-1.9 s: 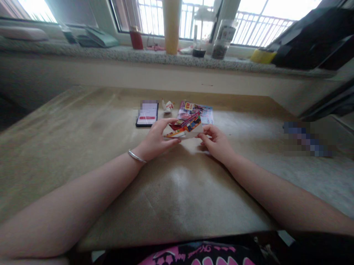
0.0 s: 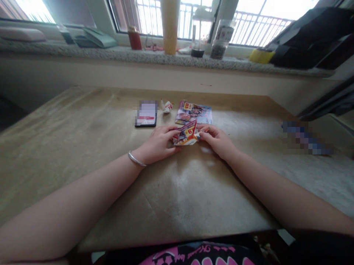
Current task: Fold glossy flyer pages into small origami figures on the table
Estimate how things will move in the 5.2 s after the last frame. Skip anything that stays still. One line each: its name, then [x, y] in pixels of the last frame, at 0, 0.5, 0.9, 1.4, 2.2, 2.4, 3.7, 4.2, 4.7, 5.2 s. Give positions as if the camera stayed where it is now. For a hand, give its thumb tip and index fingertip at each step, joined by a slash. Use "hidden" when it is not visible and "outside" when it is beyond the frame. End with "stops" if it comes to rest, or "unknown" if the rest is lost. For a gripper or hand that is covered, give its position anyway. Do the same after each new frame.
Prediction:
left hand: [180, 148]/[184, 132] [182, 154]/[181, 133] [181, 151]/[185, 131] [176, 142]/[178, 137] [176, 143]/[179, 136] [176, 143]/[179, 133] [178, 138]/[176, 118] [178, 138]/[181, 128] [183, 140]/[183, 128] [184, 138]/[183, 125]
right hand: [199, 133]/[200, 136] [202, 145]/[201, 142] [202, 144]/[198, 144] [201, 143]/[196, 136] [199, 140]/[197, 135] [198, 142]/[198, 137] [195, 138]/[196, 130] [193, 139]/[191, 131] [191, 139]/[189, 132] [192, 135]/[190, 131]

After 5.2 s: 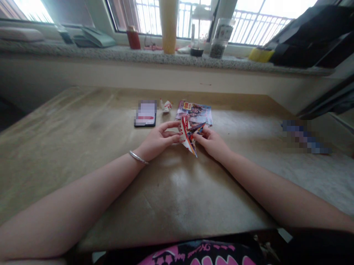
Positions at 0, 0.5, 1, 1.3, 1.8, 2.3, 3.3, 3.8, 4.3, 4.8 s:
folded glossy flyer page: [188, 135] [188, 135] [188, 130] [187, 131] [188, 130] [188, 127] [186, 129] [187, 130] stops
left hand: [183, 138]/[182, 124] [183, 138]/[181, 126] [182, 136]/[179, 131] [183, 136]/[180, 134] [184, 138]/[184, 136] [187, 138]/[186, 130] [184, 135]/[176, 129] [184, 137]/[182, 129] [183, 137]/[180, 125] [185, 138]/[184, 128]
right hand: [191, 135]/[189, 130] [190, 137]/[191, 140] [191, 134]/[199, 135] [191, 134]/[194, 138] [191, 134]/[191, 139] [193, 134]/[189, 137] [188, 135]/[187, 138] [189, 135]/[188, 135] stops

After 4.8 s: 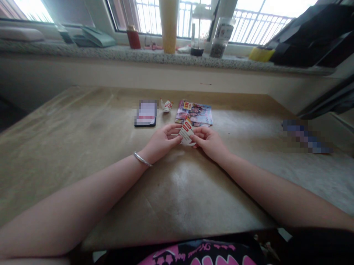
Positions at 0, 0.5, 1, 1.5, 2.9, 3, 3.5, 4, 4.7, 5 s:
folded glossy flyer page: [186, 132] [185, 134] [185, 132] [185, 131] [187, 127] [187, 127] [191, 126] [186, 127] stops
left hand: [186, 138]/[185, 128] [185, 138]/[183, 128] [186, 137]/[180, 134] [187, 139]/[184, 143] [187, 138]/[185, 141] [187, 140]/[186, 140] [184, 135]/[181, 127] [185, 134]/[176, 128] [188, 141]/[186, 133] [186, 144]/[187, 134]
right hand: [187, 136]/[190, 135] [187, 136]/[190, 136] [188, 138]/[195, 138] [190, 134]/[187, 141] [186, 138]/[187, 142] [187, 139]/[187, 142] [188, 140]/[184, 136] [187, 139]/[185, 136] [184, 140]/[185, 134] [183, 143]/[185, 136]

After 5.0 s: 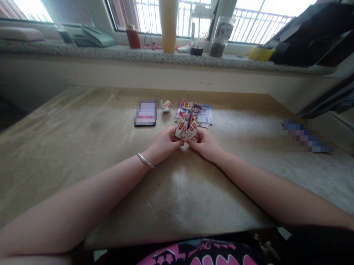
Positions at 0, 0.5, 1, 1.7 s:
folded glossy flyer page: [186, 127] [187, 127] [187, 128] [185, 136]
left hand: [186, 143]/[187, 134] [186, 143]/[187, 134] [188, 144]/[187, 133] [187, 132]/[186, 134]

